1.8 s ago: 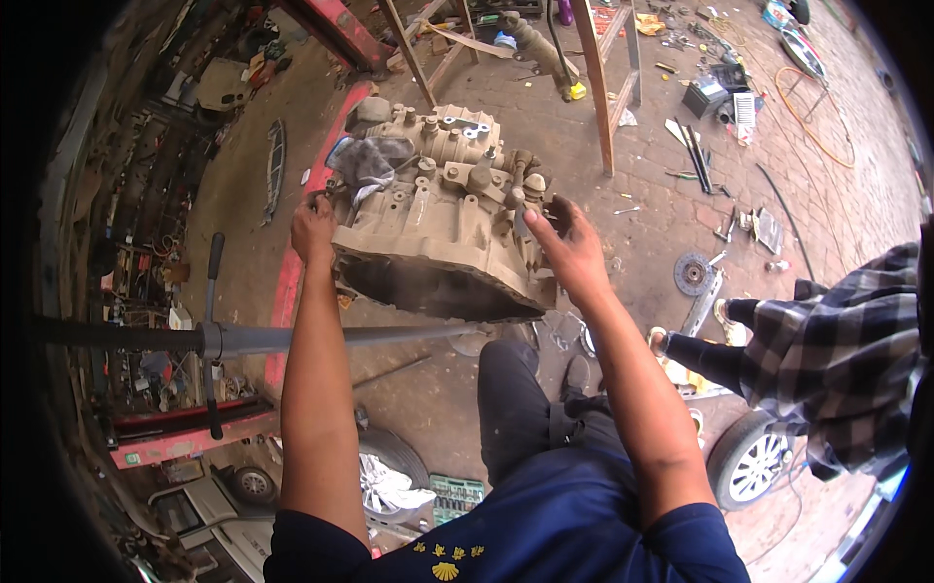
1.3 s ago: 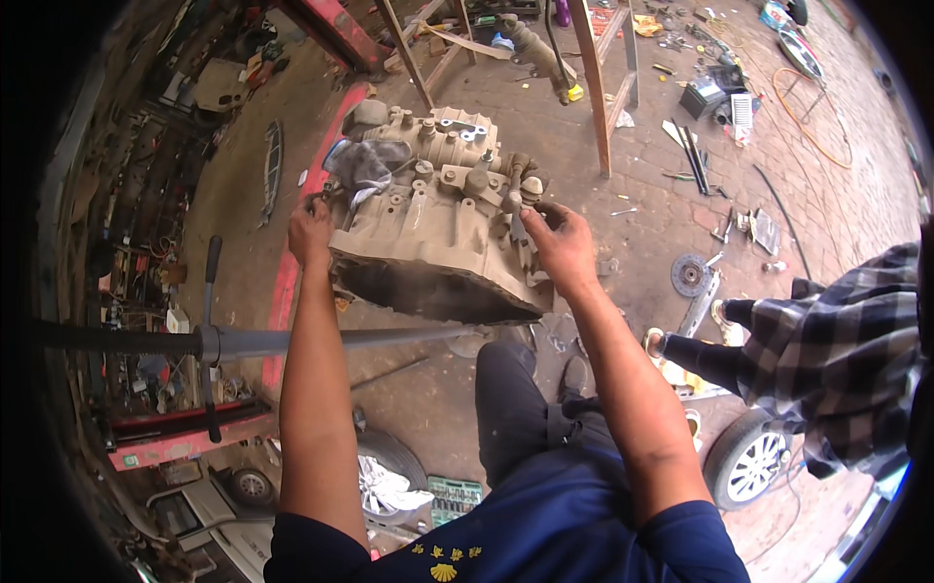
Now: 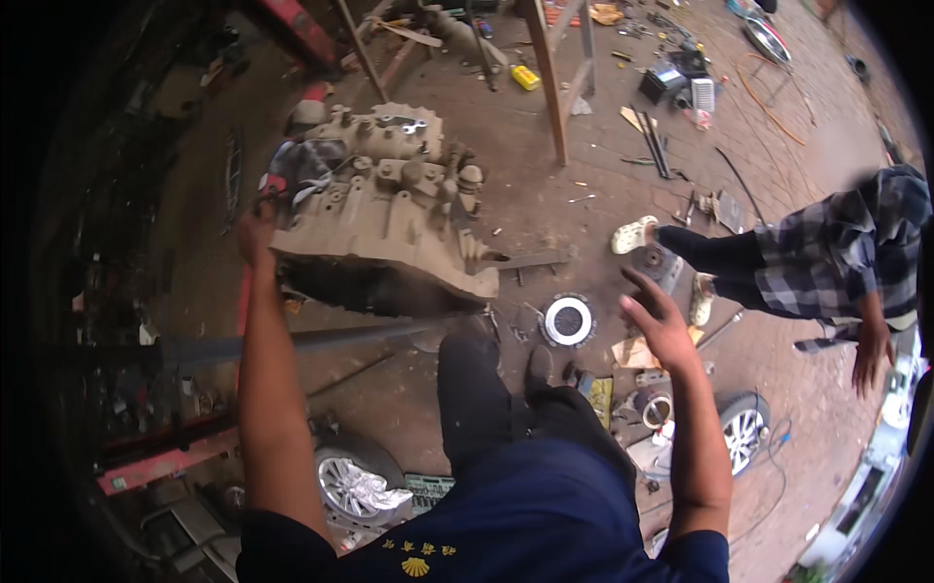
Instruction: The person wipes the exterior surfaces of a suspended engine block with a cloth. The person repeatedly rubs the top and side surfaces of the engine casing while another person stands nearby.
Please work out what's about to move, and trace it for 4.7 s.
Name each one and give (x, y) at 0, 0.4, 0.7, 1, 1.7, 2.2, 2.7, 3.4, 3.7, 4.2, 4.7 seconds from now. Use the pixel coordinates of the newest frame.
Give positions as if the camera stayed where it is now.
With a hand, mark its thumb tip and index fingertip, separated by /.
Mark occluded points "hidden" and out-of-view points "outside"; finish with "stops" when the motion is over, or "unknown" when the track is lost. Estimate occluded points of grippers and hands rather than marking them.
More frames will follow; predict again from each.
right hand: (630, 312)/(635, 285) (440, 327)/(430, 277) (526, 304)/(527, 268) (520, 259)/(523, 181) (393, 190)/(396, 116) (367, 209)/(352, 151) (389, 233)/(389, 195) (514, 245)/(510, 233) (512, 253)/(510, 248) (509, 251)/(505, 249) (495, 230)/(501, 224)

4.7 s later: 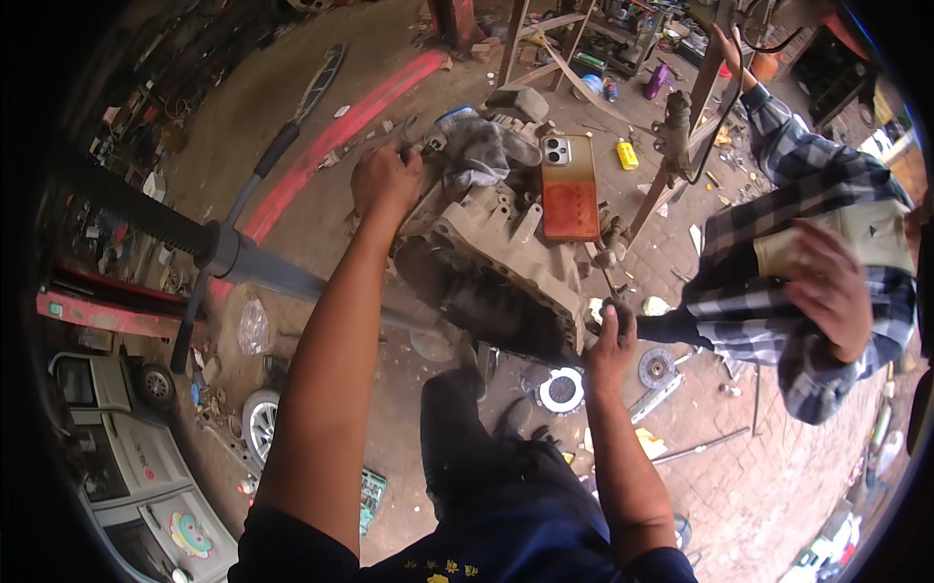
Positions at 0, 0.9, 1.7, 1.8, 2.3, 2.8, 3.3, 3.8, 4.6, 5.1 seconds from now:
smartphone in orange-brown case: (569, 187) (566, 175) (490, 151) (483, 148) (483, 154) (503, 162) stops
right hand: (612, 309)/(612, 303) (548, 217)/(592, 163) (523, 217)/(507, 134) (521, 215)/(509, 132) (520, 202)/(502, 148) (625, 260)/(647, 221) (607, 322)/(600, 313) (602, 340)/(601, 329) (604, 336)/(595, 333) (625, 333)/(623, 321)

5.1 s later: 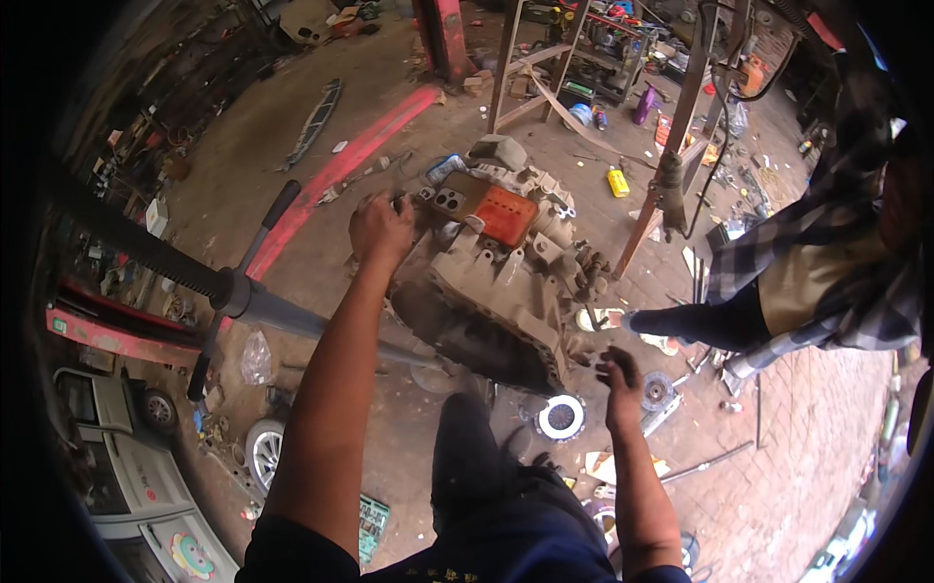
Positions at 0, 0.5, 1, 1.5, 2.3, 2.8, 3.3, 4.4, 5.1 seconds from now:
right hand: (613, 360)/(611, 348) (600, 309)/(614, 309) (608, 313)/(610, 311) (597, 284)/(596, 293) (616, 353)/(610, 348) (609, 375)/(611, 367) (511, 315)/(532, 281) (550, 313)/(542, 290) (536, 326)/(538, 294)

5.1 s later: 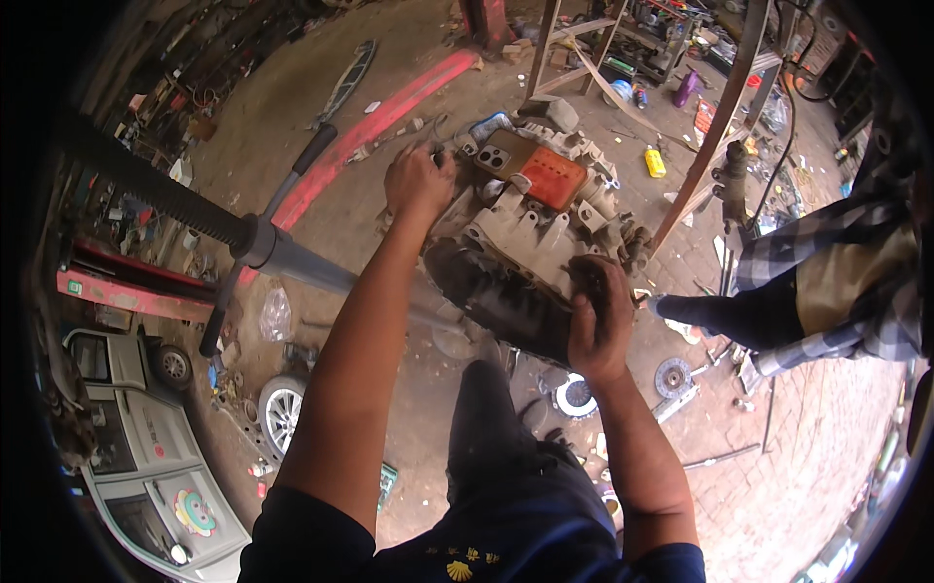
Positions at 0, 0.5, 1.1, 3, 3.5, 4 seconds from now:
right hand: (577, 296)/(583, 262) (550, 302)/(569, 264) (566, 328)/(594, 291) (457, 355)/(460, 315) (502, 395)/(511, 376) (636, 410)/(633, 404)

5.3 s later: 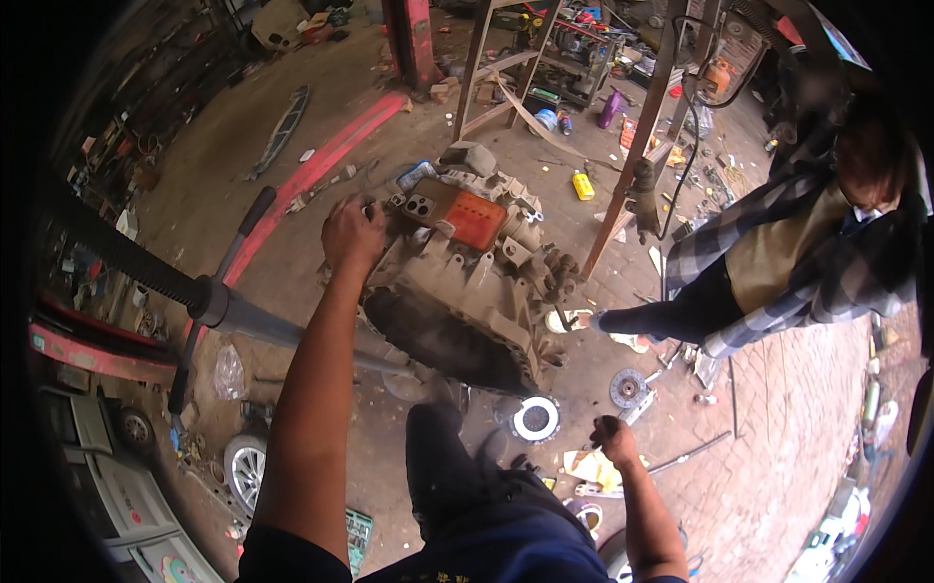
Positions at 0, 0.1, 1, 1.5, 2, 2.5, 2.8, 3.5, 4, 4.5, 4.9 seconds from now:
left hand: (374, 204)/(366, 203) (375, 204)/(365, 204) (376, 199)/(362, 195) (363, 193)/(355, 190) (360, 192)/(351, 190) (361, 191)/(352, 193) (362, 191)/(351, 193) (364, 197)/(356, 199) (364, 199)/(360, 194) stops
right hand: (598, 420)/(594, 427) (610, 414)/(606, 421) (618, 431)/(618, 436) (594, 442)/(596, 443) (604, 410)/(604, 412) (612, 398)/(623, 394) (594, 382)/(603, 377) (648, 395)/(648, 394) (694, 388)/(690, 382) (692, 390)/(683, 378) (598, 338)/(600, 322)

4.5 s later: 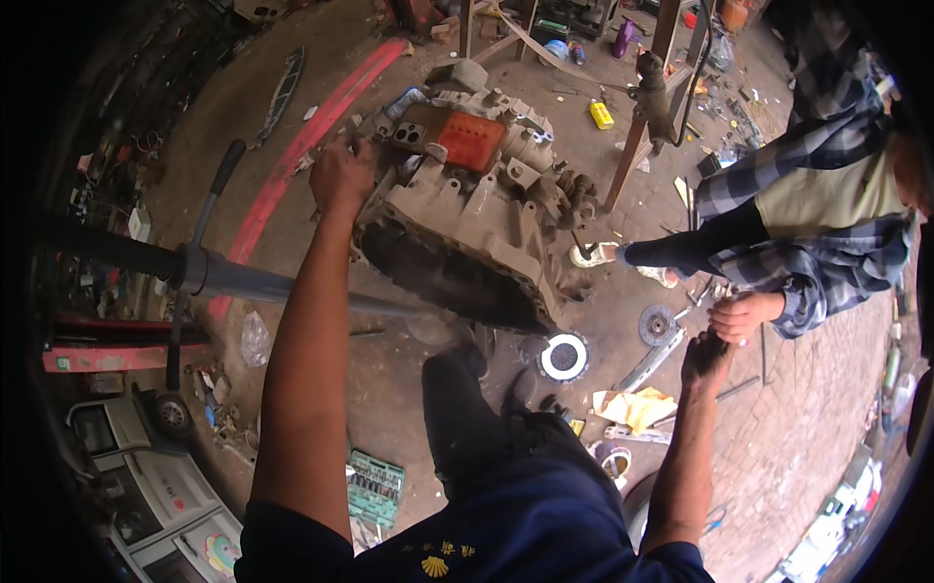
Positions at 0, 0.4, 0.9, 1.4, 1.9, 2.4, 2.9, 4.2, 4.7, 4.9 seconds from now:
right hand: (723, 331)/(715, 316) (622, 268)/(624, 250) (561, 165)/(573, 164) (531, 183)/(564, 179) (528, 188)/(560, 179) (527, 187)/(564, 178) (530, 183)/(545, 165) (525, 158)/(551, 169) (556, 139)/(578, 136) (580, 233)/(609, 219)

